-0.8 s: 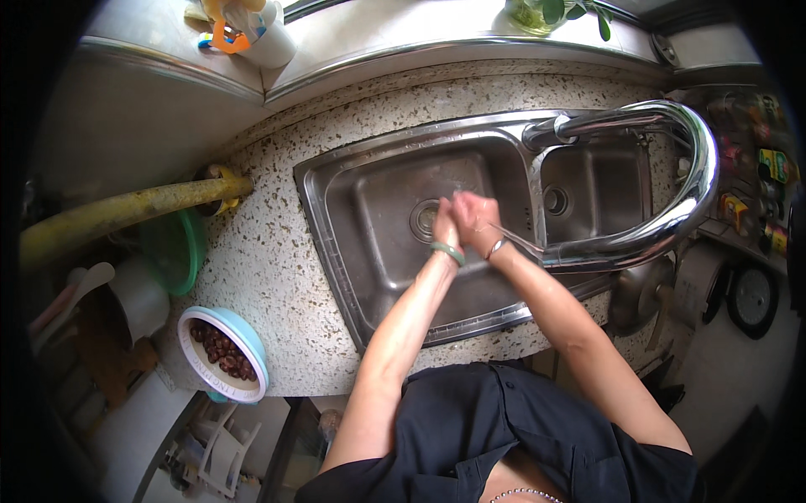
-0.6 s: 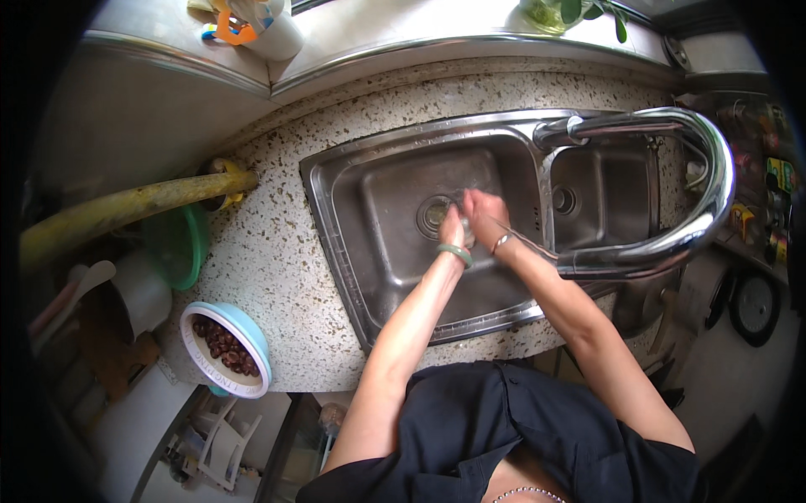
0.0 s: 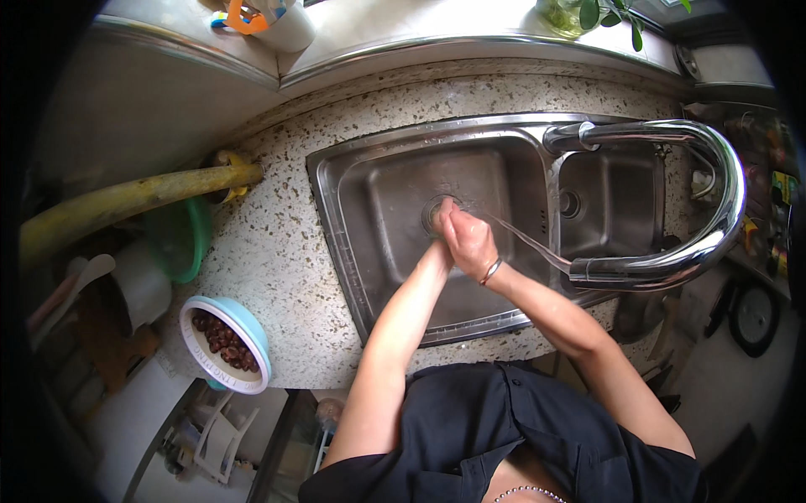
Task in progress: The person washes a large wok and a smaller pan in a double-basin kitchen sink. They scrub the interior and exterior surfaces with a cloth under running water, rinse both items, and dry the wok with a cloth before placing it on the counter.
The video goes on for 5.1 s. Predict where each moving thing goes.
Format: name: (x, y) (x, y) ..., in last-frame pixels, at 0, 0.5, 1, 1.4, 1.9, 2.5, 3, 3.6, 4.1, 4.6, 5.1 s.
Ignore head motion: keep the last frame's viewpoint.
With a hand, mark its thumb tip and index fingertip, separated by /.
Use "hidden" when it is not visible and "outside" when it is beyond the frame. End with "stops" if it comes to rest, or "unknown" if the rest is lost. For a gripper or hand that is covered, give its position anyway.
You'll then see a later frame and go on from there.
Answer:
small pale green cloth: (437, 219) (451, 219) (471, 220) (474, 223) (464, 216) (476, 229) (472, 222) (475, 232) (474, 231) (477, 184) (475, 189)
left hand: (450, 203)/(462, 211) (433, 192)/(442, 198) (463, 195)/(473, 208) (454, 195)/(459, 204) (431, 190)/(439, 199) (461, 198)/(468, 211) (450, 198)/(460, 207) (459, 203)/(472, 204) (461, 204)/(473, 213) (413, 207)/(395, 188) (454, 243)/(458, 236)
right hand: (457, 200)/(460, 209) (472, 218)/(465, 213) (472, 192)/(473, 204) (484, 178)/(485, 191) (486, 218)/(482, 202) (479, 186)/(480, 198) (483, 178)/(478, 194) (476, 181)/(477, 199) (474, 192)/(479, 207) (504, 206)/(503, 202) (485, 212)/(479, 202)

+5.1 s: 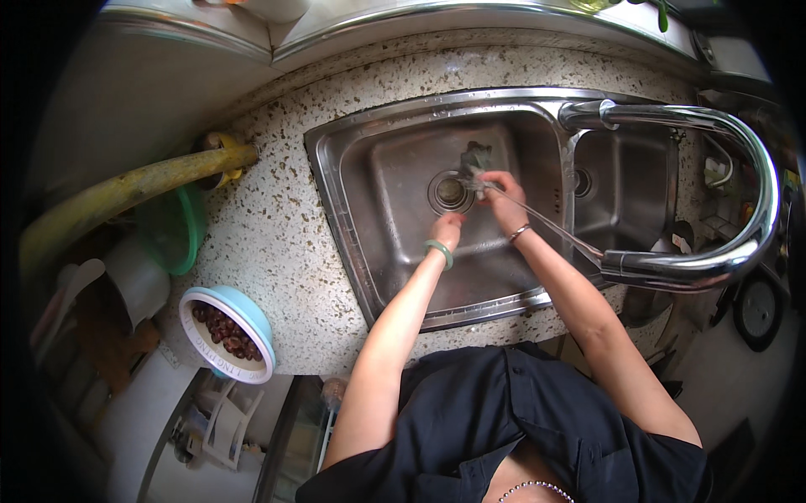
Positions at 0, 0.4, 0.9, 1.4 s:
small pale green cloth: (475, 166) (480, 172) (501, 220) (484, 202)
left hand: (455, 221)/(458, 214) (461, 179)/(484, 187) (501, 196)/(513, 203) (503, 211)/(508, 227)
right hand: (487, 189)/(480, 179) (500, 209)/(489, 204) (501, 182)/(490, 180) (472, 191)/(452, 157)

